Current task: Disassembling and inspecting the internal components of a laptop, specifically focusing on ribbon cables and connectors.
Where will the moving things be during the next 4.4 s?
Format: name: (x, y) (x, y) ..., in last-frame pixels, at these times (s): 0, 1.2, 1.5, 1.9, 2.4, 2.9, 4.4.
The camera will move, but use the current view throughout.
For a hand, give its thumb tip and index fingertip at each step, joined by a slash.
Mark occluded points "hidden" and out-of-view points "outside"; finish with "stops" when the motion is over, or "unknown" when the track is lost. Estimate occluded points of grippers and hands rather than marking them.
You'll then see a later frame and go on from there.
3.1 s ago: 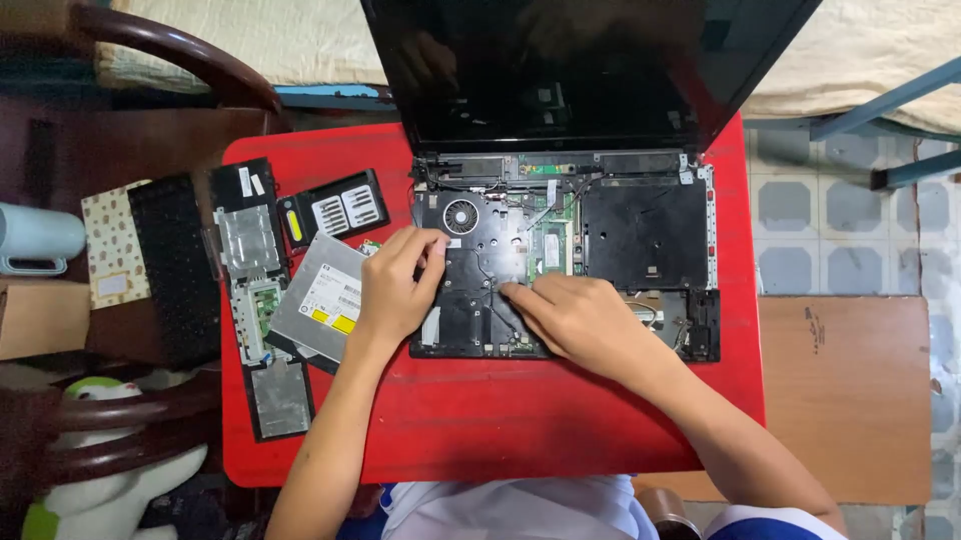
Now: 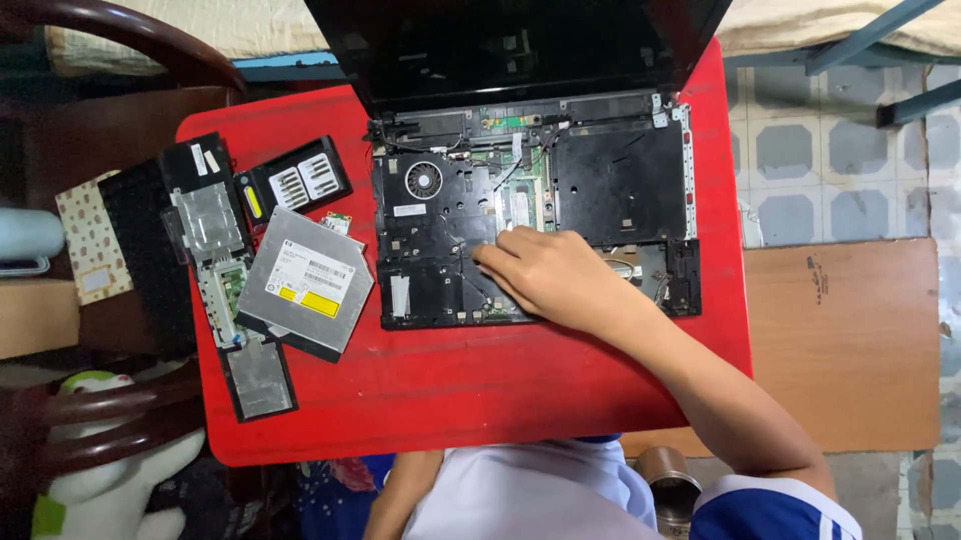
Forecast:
small dark screwdriver: hidden (553, 100) hidden hidden hidden hidden (490, 102)
left hand: (459, 533)/(445, 496) (480, 183)/(464, 144) (473, 184)/(460, 141) stops
right hand: (484, 265)/(484, 261) (538, 97)/(535, 76) (516, 100)/(531, 95) (536, 112)/(513, 84) (536, 110)/(530, 100) (550, 114)/(517, 87) (480, 108)/(476, 94)

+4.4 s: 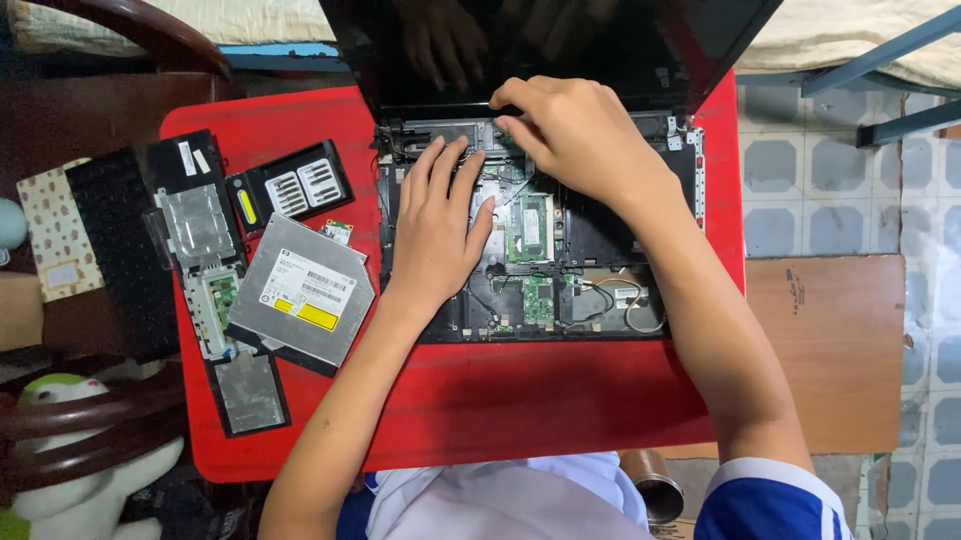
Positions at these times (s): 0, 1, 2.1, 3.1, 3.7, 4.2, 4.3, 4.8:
left hand: (490, 195)/(480, 154) (492, 197)/(480, 155) (500, 196)/(469, 131) (488, 187)/(434, 123) (486, 181)/(422, 128) (489, 180)/(407, 125) stops

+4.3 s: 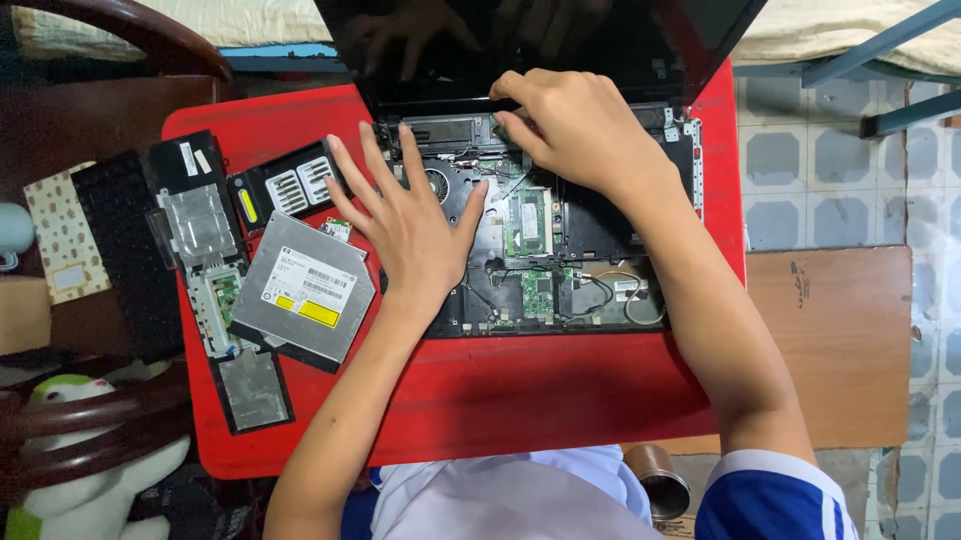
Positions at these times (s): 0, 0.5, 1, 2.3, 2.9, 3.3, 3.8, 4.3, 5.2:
left hand: (484, 176)/(402, 122) (485, 175)/(406, 117) (485, 175)/(419, 118) (484, 174)/(426, 121) (484, 172)/(390, 115) (483, 172)/(400, 118) (484, 172)/(408, 112) (479, 174)/(425, 122) (475, 171)/(426, 132)

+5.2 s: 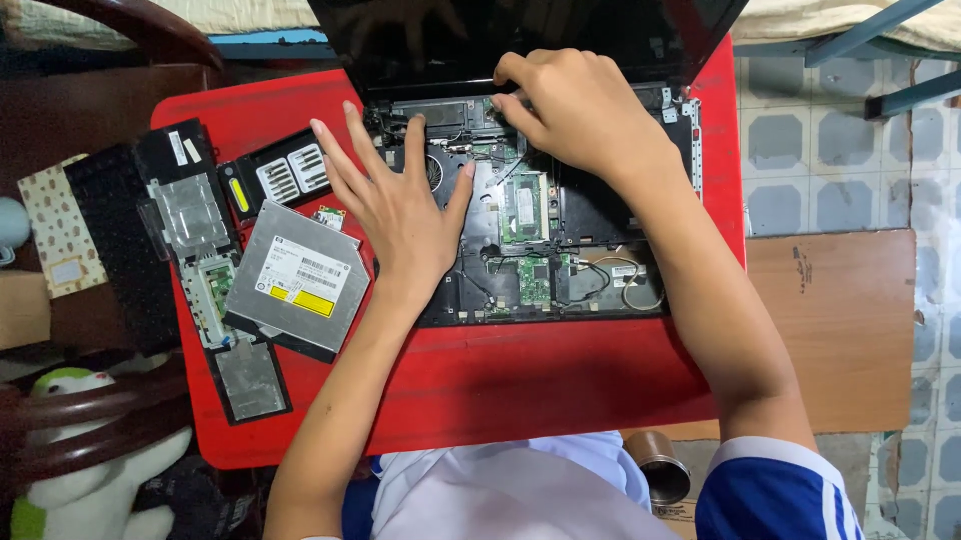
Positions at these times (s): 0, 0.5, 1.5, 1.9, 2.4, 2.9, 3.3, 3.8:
small dark screwdriver: (518, 93) (516, 96) (516, 94) (516, 95) (516, 96) (512, 98) (537, 110) hidden
left hand: (469, 157)/(419, 116) (469, 154)/(419, 119) (456, 155)/(395, 120) (451, 156)/(374, 114) (421, 167)/(377, 122) (412, 174)/(376, 125) (439, 165)/(409, 107) (448, 170)/(433, 122)
right hand: (501, 100)/(511, 83) (502, 100)/(507, 81) (502, 101)/(512, 84) (502, 101)/(517, 86) (503, 101)/(514, 87) (502, 106)/(500, 87) (509, 123)/(520, 121) (499, 130)/(487, 116)

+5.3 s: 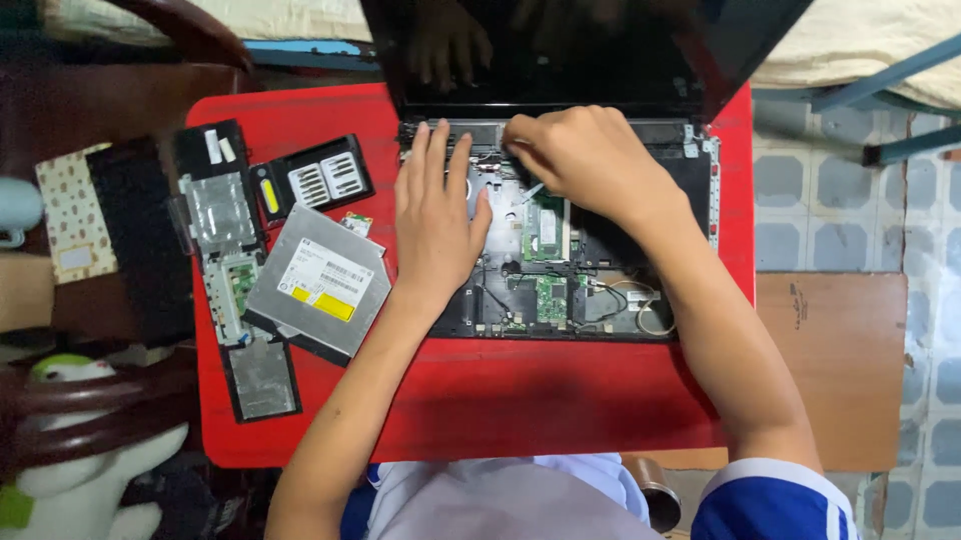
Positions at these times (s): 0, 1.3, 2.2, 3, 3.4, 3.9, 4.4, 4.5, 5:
right hand: (522, 144)/(515, 138) (530, 146)/(529, 138) (528, 155)/(524, 135) (542, 159)/(514, 131) (536, 150)/(525, 133) (521, 153)/(538, 145) (526, 150)/(529, 134) (539, 151)/(530, 137) (530, 140)/(545, 119)

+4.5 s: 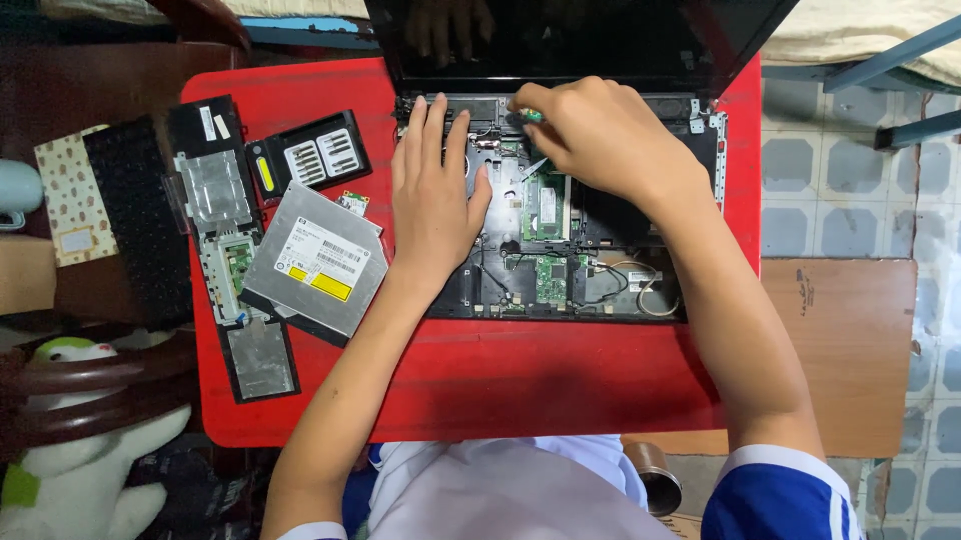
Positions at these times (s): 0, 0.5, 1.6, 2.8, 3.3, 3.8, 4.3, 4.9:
small dark screwdriver: hidden (549, 104) hidden (602, 91) (574, 101) stops
left hand: (478, 163)/(464, 113) (479, 162)/(465, 114) (479, 163)/(465, 115) (479, 163)/(464, 117) (478, 162)/(464, 116) (477, 161)/(457, 95) (478, 163)/(476, 121) (479, 164)/(470, 113)
right hand: (539, 126)/(530, 111) (530, 114)/(545, 93) (532, 122)/(543, 124) (600, 96)/(584, 71) (572, 117)/(557, 92) (572, 116)/(559, 91) (568, 119)/(555, 94) (579, 115)/(565, 89)

